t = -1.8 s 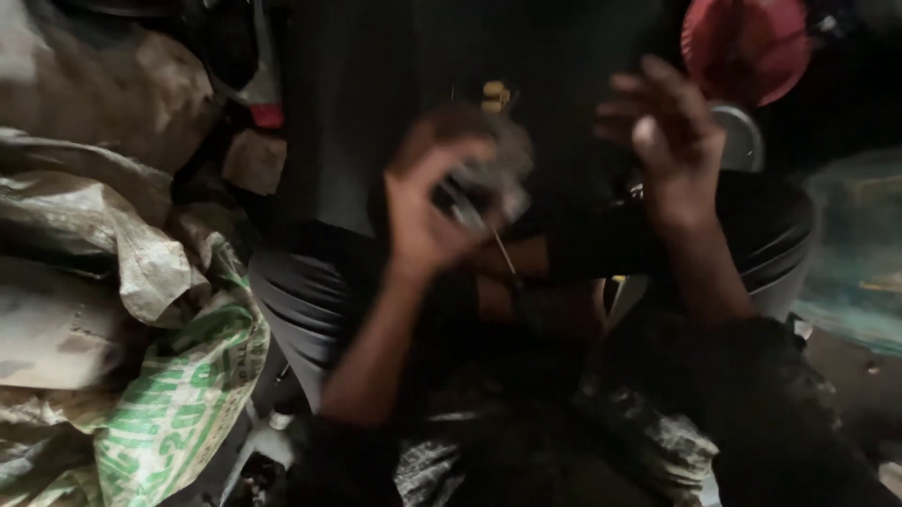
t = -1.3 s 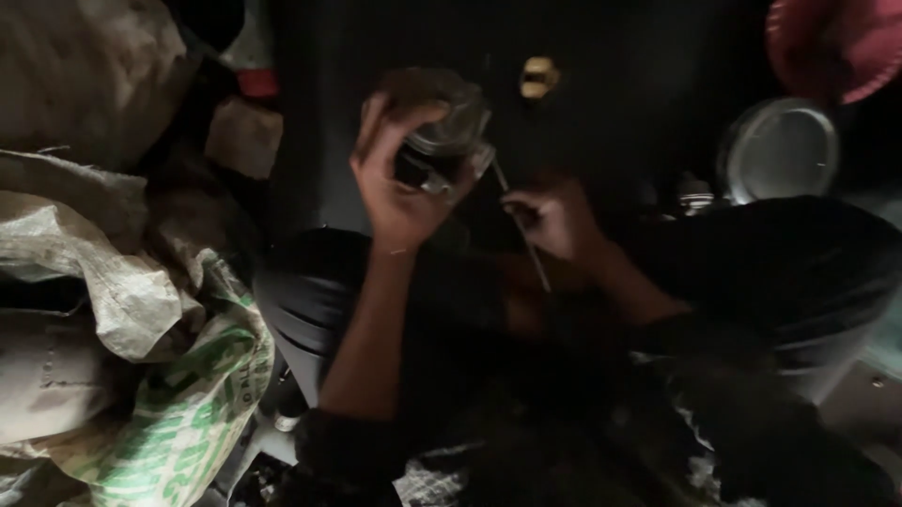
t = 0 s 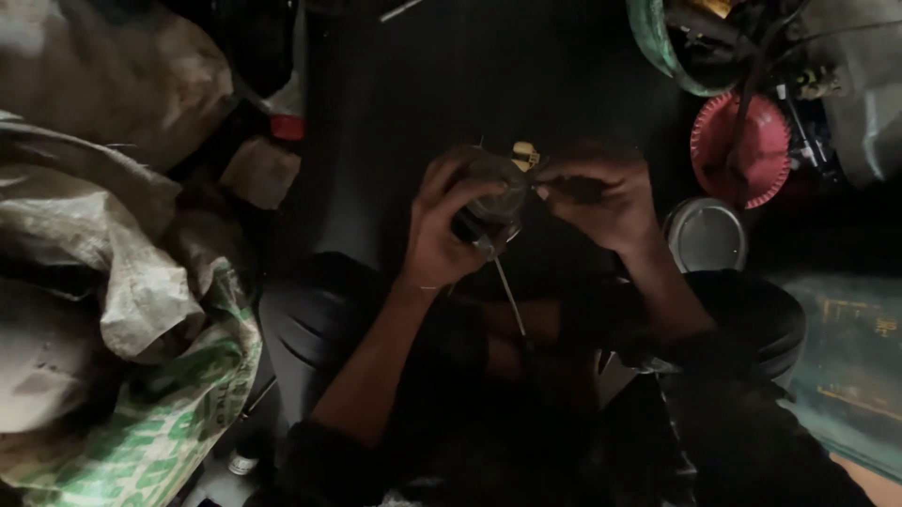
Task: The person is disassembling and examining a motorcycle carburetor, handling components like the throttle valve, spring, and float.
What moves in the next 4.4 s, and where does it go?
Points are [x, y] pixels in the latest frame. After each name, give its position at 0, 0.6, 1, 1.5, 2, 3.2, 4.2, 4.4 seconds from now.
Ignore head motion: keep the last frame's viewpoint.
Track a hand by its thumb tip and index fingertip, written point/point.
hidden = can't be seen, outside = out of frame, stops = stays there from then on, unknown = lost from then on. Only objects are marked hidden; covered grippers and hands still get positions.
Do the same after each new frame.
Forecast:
right hand: [541, 190]/[541, 172] [539, 197]/[532, 181] [539, 201]/[536, 183] [549, 200]/[546, 183] [534, 197]/[533, 179] [514, 241]/[512, 237] [529, 193]/[534, 179] [528, 194]/[536, 181]

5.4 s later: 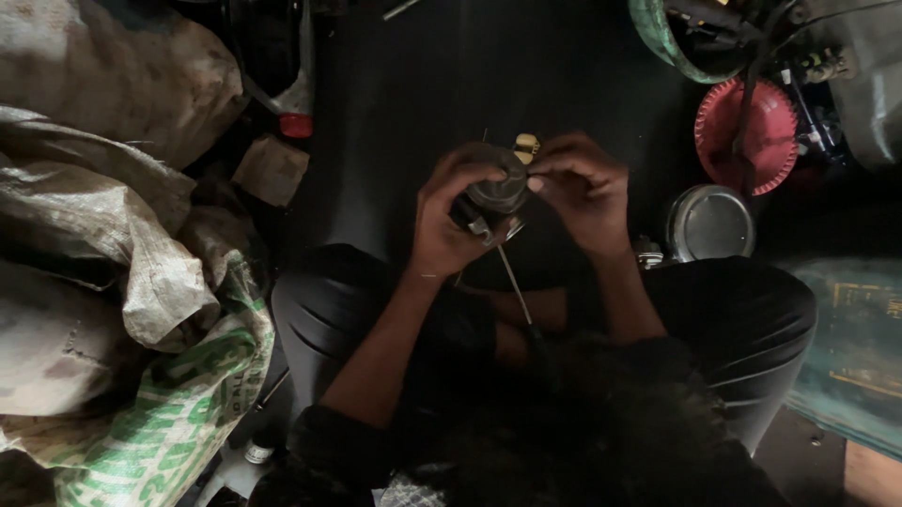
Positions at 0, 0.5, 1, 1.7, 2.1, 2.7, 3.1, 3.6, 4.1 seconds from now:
long green-handled screwdriver: [524, 308] [524, 308] [524, 308] [524, 308] [524, 308] [524, 308] [524, 308] [524, 308] [563, 240]
right hand: [529, 181]/[532, 169] [536, 185]/[535, 171] [528, 189]/[536, 177] [520, 184]/[530, 178] [534, 177]/[537, 167] [531, 180]/[525, 174] [543, 190]/[524, 184] [545, 260]/[523, 228] [578, 248]/[556, 236]

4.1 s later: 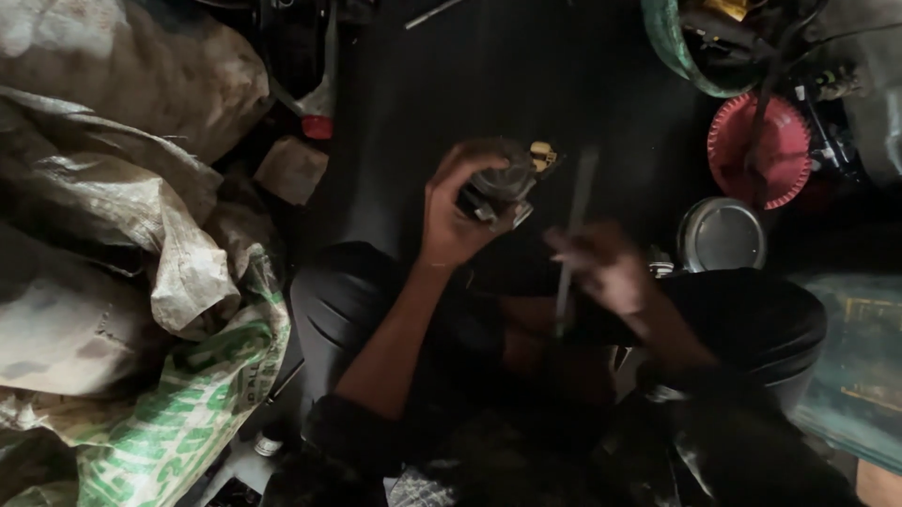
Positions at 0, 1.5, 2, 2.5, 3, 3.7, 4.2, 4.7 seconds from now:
grey metal carburetor: [498, 184] [508, 201] [505, 199] [506, 201] [507, 202] [504, 197] stops
long green-handled screwdriver: [572, 246] [731, 126] [715, 109] [700, 110] [698, 94] [697, 79] [699, 75] [680, 70]
left hand: [521, 209]/[507, 163] [530, 227]/[521, 178] [528, 228]/[518, 179] [527, 230]/[520, 181] [528, 232]/[521, 182] [526, 225]/[519, 177] stops
right hand: [586, 257]/[564, 245] [660, 135]/[657, 144] [629, 142]/[631, 145] [644, 132]/[655, 113] [667, 117]/[688, 103] [651, 109]/[665, 80] [626, 107]/[650, 89] [610, 97]/[628, 85]

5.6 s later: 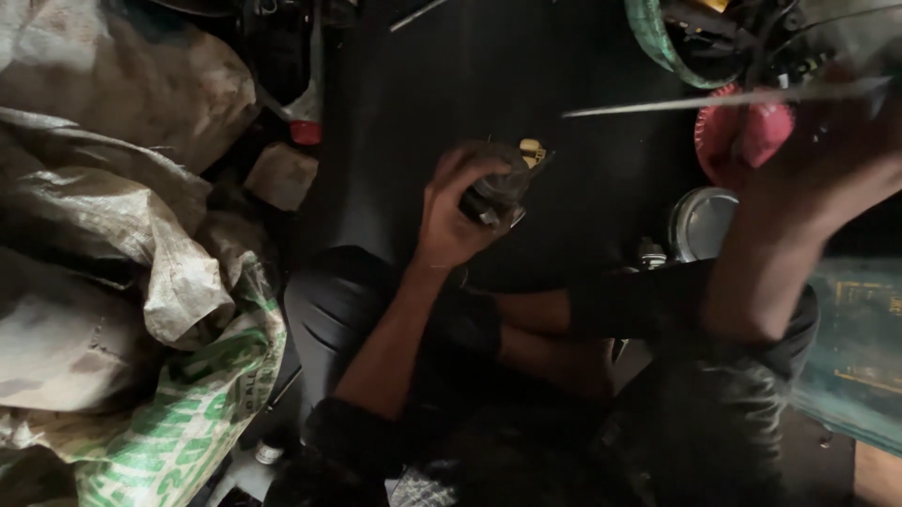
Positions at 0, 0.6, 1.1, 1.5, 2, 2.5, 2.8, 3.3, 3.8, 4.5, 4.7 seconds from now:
grey metal carburetor: [495, 189] [503, 188] [523, 185] [522, 196] [485, 172] [495, 174] [490, 174] [490, 176] [485, 174] [499, 184] [502, 184]
long green-handled screwdriver: [782, 94] [616, 212] [645, 229] [645, 229] [645, 229] [645, 229] [645, 229] [645, 229] [645, 229] [645, 229] [665, 210]
left hand: [520, 216]/[508, 166] [526, 212]/[513, 162] [538, 219]/[510, 147] [540, 226]/[513, 151] [502, 185]/[471, 141] [496, 194]/[485, 153] [488, 200]/[491, 159] [485, 193]/[491, 156] [485, 185]/[484, 153] [499, 192]/[491, 151] [504, 195]/[496, 157]
right hand: [834, 86]/[837, 70] [576, 229]/[573, 211] [506, 218]/[544, 145] [533, 224]/[536, 156] [536, 243]/[526, 227] [586, 214]/[585, 206] [521, 203]/[546, 211] [505, 200]/[516, 192] [508, 203]/[503, 192] [630, 220]/[632, 212] [610, 247]/[612, 240]

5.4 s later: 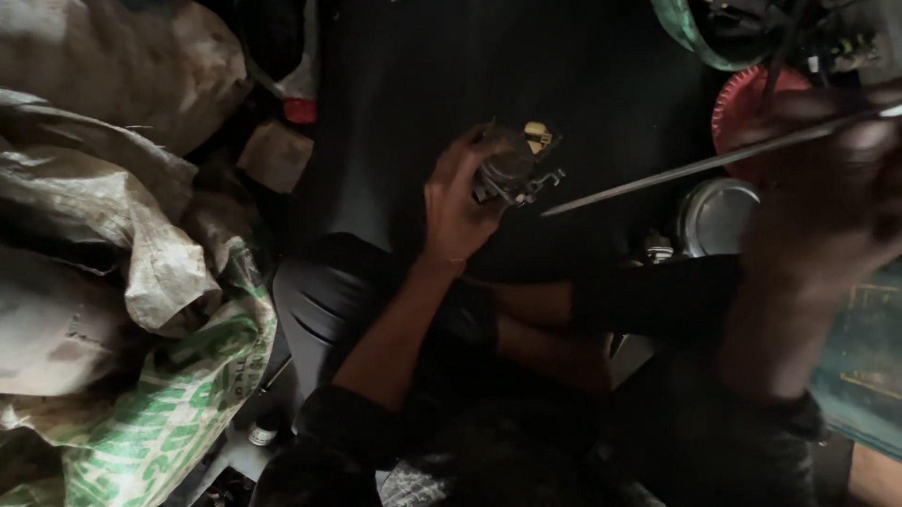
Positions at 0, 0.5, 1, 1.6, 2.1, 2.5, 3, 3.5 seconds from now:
long green-handled screwdriver: [782, 141] [752, 120] [746, 109] [712, 64] [698, 63] [701, 62] [686, 73] [699, 71]
right hand: [863, 130]/[828, 104] [784, 104]/[777, 90] [760, 103]/[753, 83] [644, 103]/[653, 79] [629, 107]/[650, 89] [622, 111]/[603, 85] [627, 122]/[642, 104] [636, 102]/[660, 77]

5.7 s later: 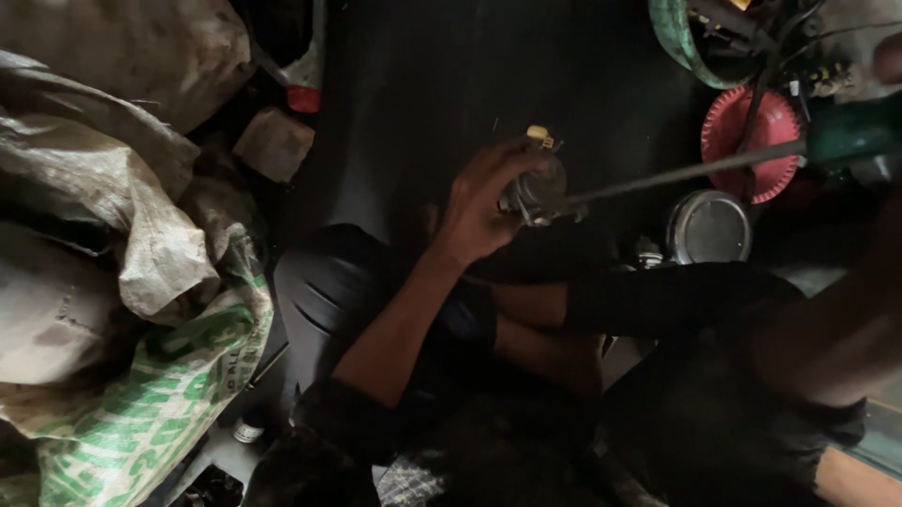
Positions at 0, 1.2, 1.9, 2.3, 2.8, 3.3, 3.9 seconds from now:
grey metal carburetor: [536, 189] [537, 187] [532, 167] [498, 207] [506, 185] [486, 195] [427, 148]
long green-handled screwdriver: [761, 155] [781, 198] [579, 186] [581, 209] [606, 205] [582, 204] [616, 325]
left hand: [528, 207]/[543, 160] [557, 217]/[526, 136] [535, 191]/[523, 139] [447, 148]/[500, 167] [478, 165]/[497, 154] [482, 172]/[496, 173] [406, 138]/[435, 131]
right hand: outside/[881, 203] [750, 201]/[796, 143] [511, 195]/[549, 129] [507, 254]/[500, 202] [528, 226]/[516, 201] [508, 226]/[476, 221] [649, 382]/[651, 359]

